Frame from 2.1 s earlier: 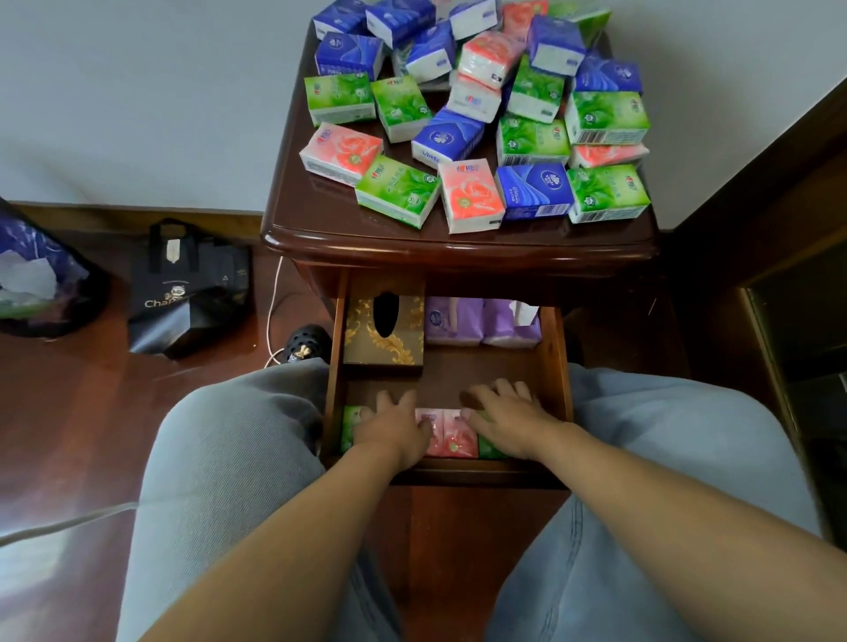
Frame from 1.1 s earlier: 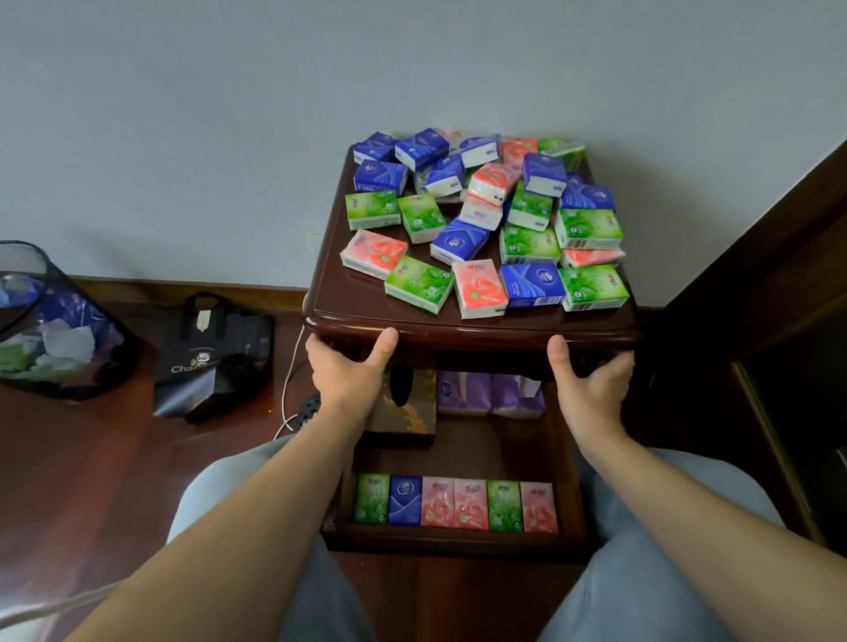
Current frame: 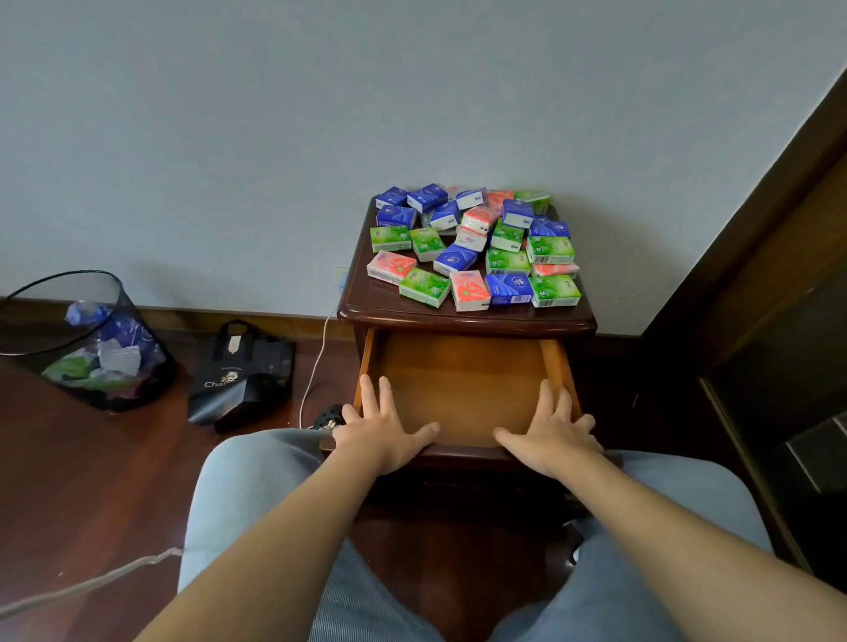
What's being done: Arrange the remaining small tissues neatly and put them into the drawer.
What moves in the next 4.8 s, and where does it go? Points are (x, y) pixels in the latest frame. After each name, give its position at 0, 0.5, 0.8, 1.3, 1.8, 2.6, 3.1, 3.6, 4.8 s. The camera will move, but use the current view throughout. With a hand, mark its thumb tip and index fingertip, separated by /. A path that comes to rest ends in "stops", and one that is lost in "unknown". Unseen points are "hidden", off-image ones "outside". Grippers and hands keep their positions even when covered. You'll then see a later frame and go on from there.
pink tissue pack: (470, 290) (470, 290) (470, 290) (472, 307) (465, 339) (390, 369) (381, 361) stops
green tissue pack: (425, 286) (425, 286) (425, 286) (433, 299) (392, 350) (339, 380) (350, 379) (410, 382) (419, 373)
left hand: (438, 421)/(381, 377) (429, 439)/(379, 383) (430, 339)/(416, 290) (440, 326)/(432, 286) (403, 371)/(387, 314) (338, 367)/(314, 350) (319, 367)/(327, 351) (359, 369)/(366, 349) (398, 405)/(394, 362)
right hand: (492, 427)/(547, 381) (487, 438)/(550, 393) (490, 333)/(497, 280) (467, 331)/(474, 289) (440, 365)/(468, 334) (391, 361)/(414, 358) (407, 351)/(413, 355) (401, 387)/(409, 376) (418, 367)/(427, 351)

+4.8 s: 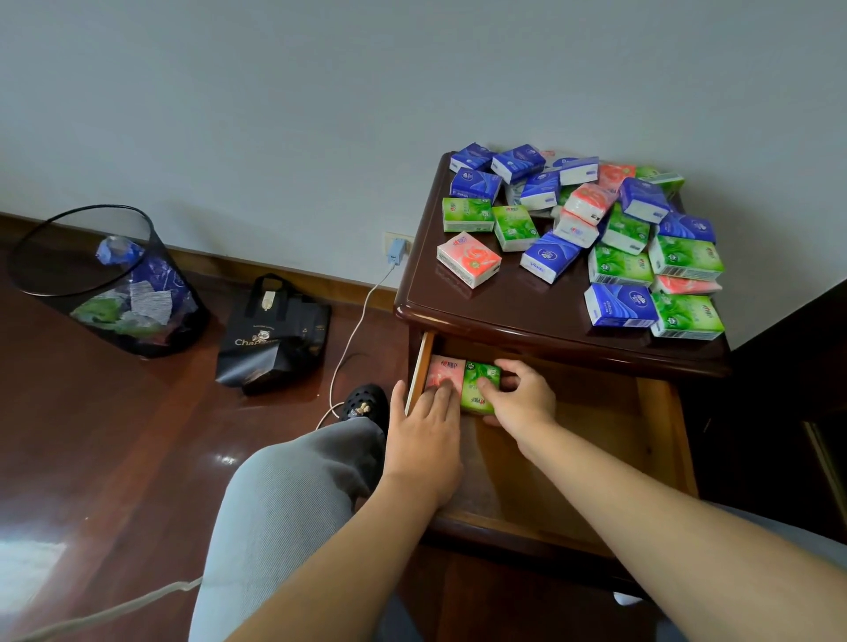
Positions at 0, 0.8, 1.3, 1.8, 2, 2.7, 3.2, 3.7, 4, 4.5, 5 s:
green tissue pack: (480, 388) (509, 392) (480, 390) (480, 388) (481, 388) hidden hidden (481, 383) stops
green tissue pack: (687, 316) (687, 316) (687, 316) (687, 316) (687, 316) (690, 331) (717, 376) (537, 438) (454, 451) (434, 433) (437, 434)
blue tissue pack: (621, 304) (621, 304) (621, 304) (621, 304) (621, 304) (623, 303) (614, 324) (417, 389) (395, 397) (385, 395) (398, 404)
left hand: (457, 434)/(456, 377) (456, 435)/(457, 376) (455, 437)/(454, 377) (453, 440)/(454, 377) (453, 438)/(457, 373) (602, 344)/(622, 287) (627, 344)/(616, 311) (450, 408)/(410, 372) (420, 404)/(370, 363) (394, 404)/(355, 369) (393, 398)/(379, 380)
right hand: (482, 382)/(494, 361) (491, 403)/(519, 370) (482, 378)/(496, 352) (481, 374)/(497, 353) (502, 365)/(513, 373) (666, 349)/(704, 331) (695, 420)/(732, 345) (529, 421)/(533, 408) (446, 447)/(465, 433) (439, 439)/(450, 431) (468, 417)/(467, 413)

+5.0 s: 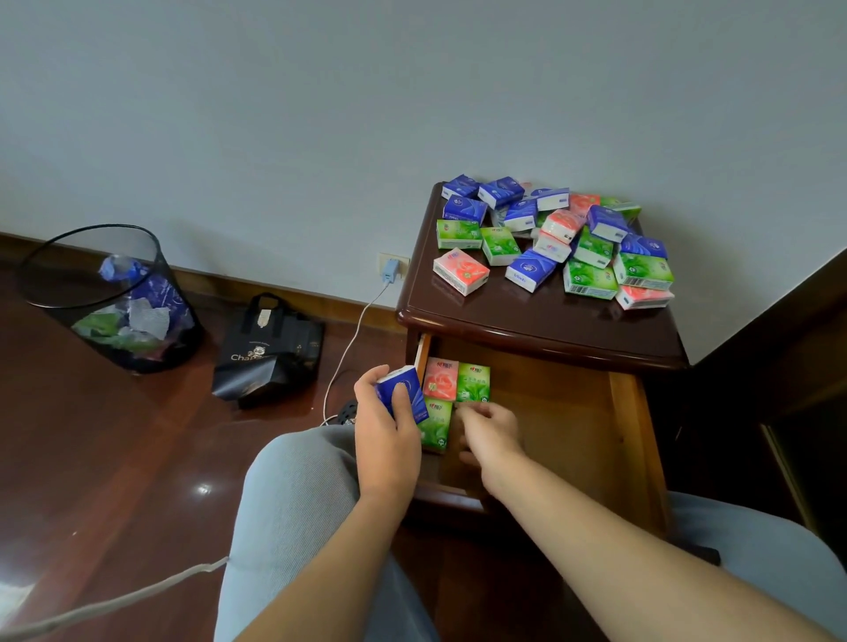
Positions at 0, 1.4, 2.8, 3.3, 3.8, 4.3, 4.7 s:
green tissue pack: (435, 425) (435, 415) (446, 357) stops
blue tissue pack: (402, 393) (467, 428) (474, 366) stops
green tissue pack: (643, 270) (643, 270) (643, 270) (643, 270) (643, 268) (562, 305) (558, 303)
pink tissue pack: (461, 271) (461, 271) (461, 271) (461, 271) (461, 271) (470, 268) (465, 290)
left hand: (399, 386)/(387, 370) (426, 420)/(413, 381) (438, 405)/(412, 374) (441, 405)/(418, 367) (525, 327)/(521, 290) (491, 278)/(458, 234) (485, 289)/(460, 264)
right hand: (463, 409)/(462, 406) (442, 458)/(480, 415) (449, 376)/(486, 372) (512, 372)/(517, 401) (619, 268)/(683, 271) (551, 320)/(578, 277) (552, 310)/(574, 278)

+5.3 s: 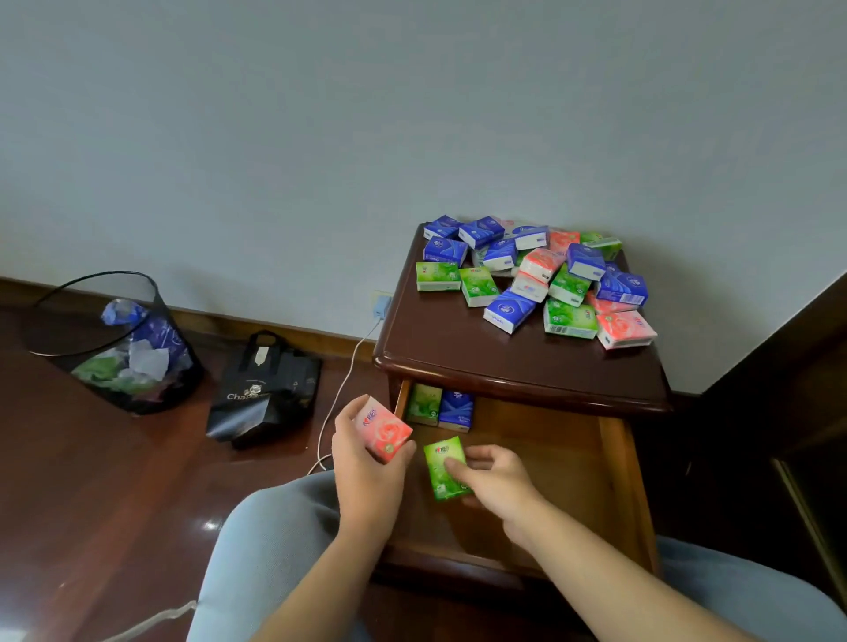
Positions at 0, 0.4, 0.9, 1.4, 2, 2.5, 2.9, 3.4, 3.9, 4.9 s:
green tissue pack: (447, 469) (416, 455) (418, 440) stops
pink tissue pack: (383, 429) (366, 431) (370, 430) (411, 442) (452, 462) (452, 449) stops
pink tissue pack: (626, 330) (626, 330) (626, 330) (626, 330) (626, 330) (626, 330) (626, 330) (620, 329) (601, 363) (474, 477)
blue tissue pack: (510, 311) (510, 311) (510, 311) (510, 311) (510, 311) (510, 311) (510, 311) (510, 311) (513, 309) (387, 437)
left hand: (415, 445)/(366, 400) (385, 427)/(345, 402) (365, 421)/(354, 401) (389, 426)/(387, 400) (424, 475)/(430, 434) (428, 482)/(431, 444) (434, 476)/(441, 442) (498, 392)/(513, 354) (516, 341)/(510, 304) (394, 465)/(376, 418)
right hand: (444, 462)/(459, 454) (416, 457)/(433, 457) (422, 443)/(434, 442) (409, 427)/(415, 418) (451, 454)/(473, 452) (452, 443)/(472, 424) (465, 424)/(480, 422) (598, 353)/(625, 322) (572, 377)/(616, 339) (462, 461)/(471, 453)

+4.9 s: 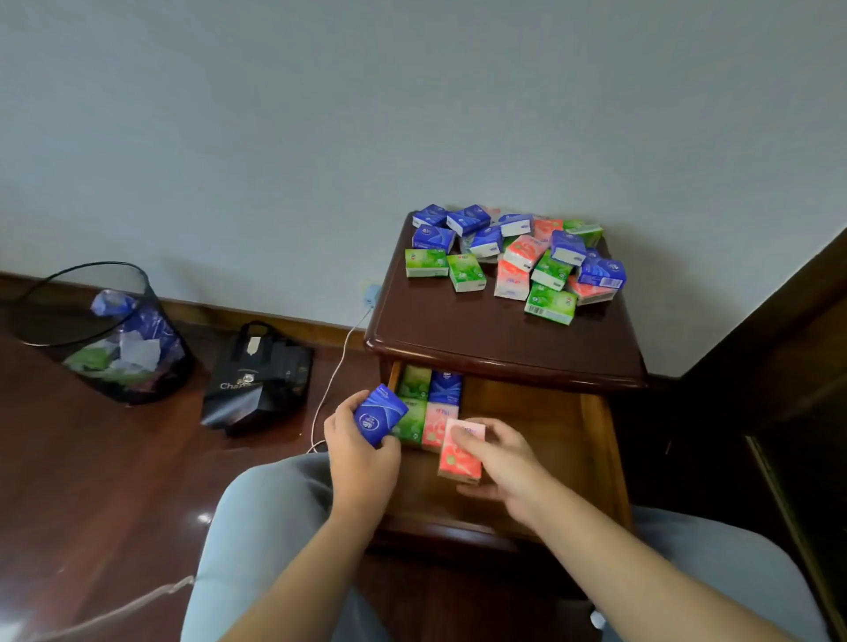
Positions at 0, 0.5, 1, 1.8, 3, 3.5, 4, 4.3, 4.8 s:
pink tissue pack: (462, 450) (405, 473) (405, 466) hidden (405, 457) (403, 458) (401, 466) stops
blue tissue pack: (379, 414) (359, 413) (361, 414) (423, 431) (437, 468) (435, 469) (436, 466) (436, 475) (436, 475)
left hand: (386, 440)/(369, 397) (375, 431)/(339, 399) (379, 430)/(342, 396) (427, 453)/(413, 405) (392, 446)/(378, 405) (390, 453)/(377, 410) (400, 445)/(381, 405) (426, 358)/(422, 323) (469, 326)/(448, 294)
right hand: (450, 436)/(459, 429) (388, 476)/(406, 467) (387, 466)/(411, 463) (443, 384)/(441, 396) (411, 502)/(457, 459) (404, 500)/(450, 457) (409, 458)/(460, 447) (500, 337)/(508, 326) (527, 336)/(567, 300)

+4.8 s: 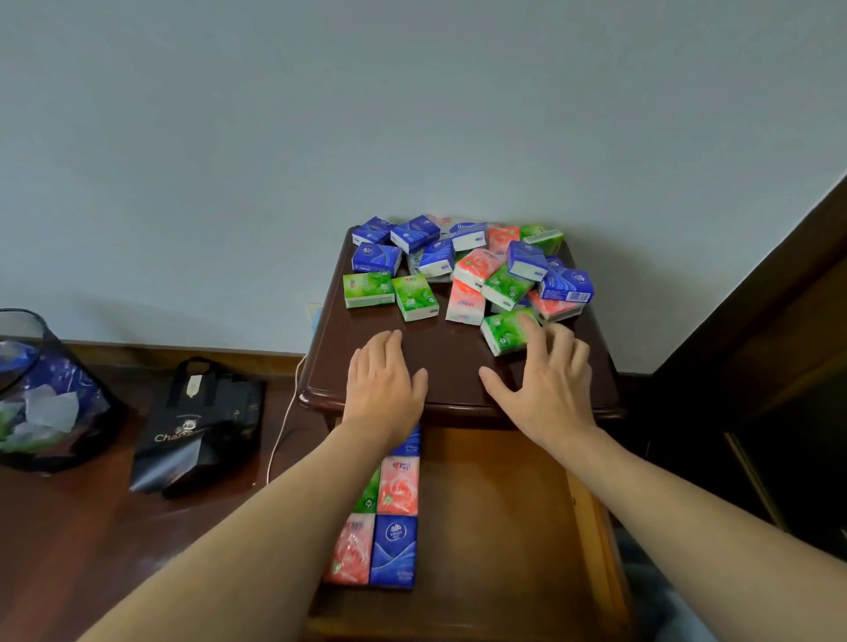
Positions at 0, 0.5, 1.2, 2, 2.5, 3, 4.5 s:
green tissue pack: (508, 331) (518, 364) (519, 366) (455, 474) (442, 458) stops
green tissue pack: (416, 298) (416, 295) (417, 341) (364, 490) (368, 493) (377, 499) (473, 459)
left hand: (421, 365)/(393, 327) (436, 338)/(416, 287) (427, 357)/(413, 331) (405, 499)/(356, 467) (398, 509)/(360, 463) (373, 475)/(371, 466) (430, 496)/(446, 450)
right hand: (488, 369)/(530, 323) (488, 369)/(531, 334) (487, 389)/(506, 335) (461, 452)/(475, 448) (446, 450)/(465, 436) (454, 449)/(459, 441) (474, 457)/(491, 435)

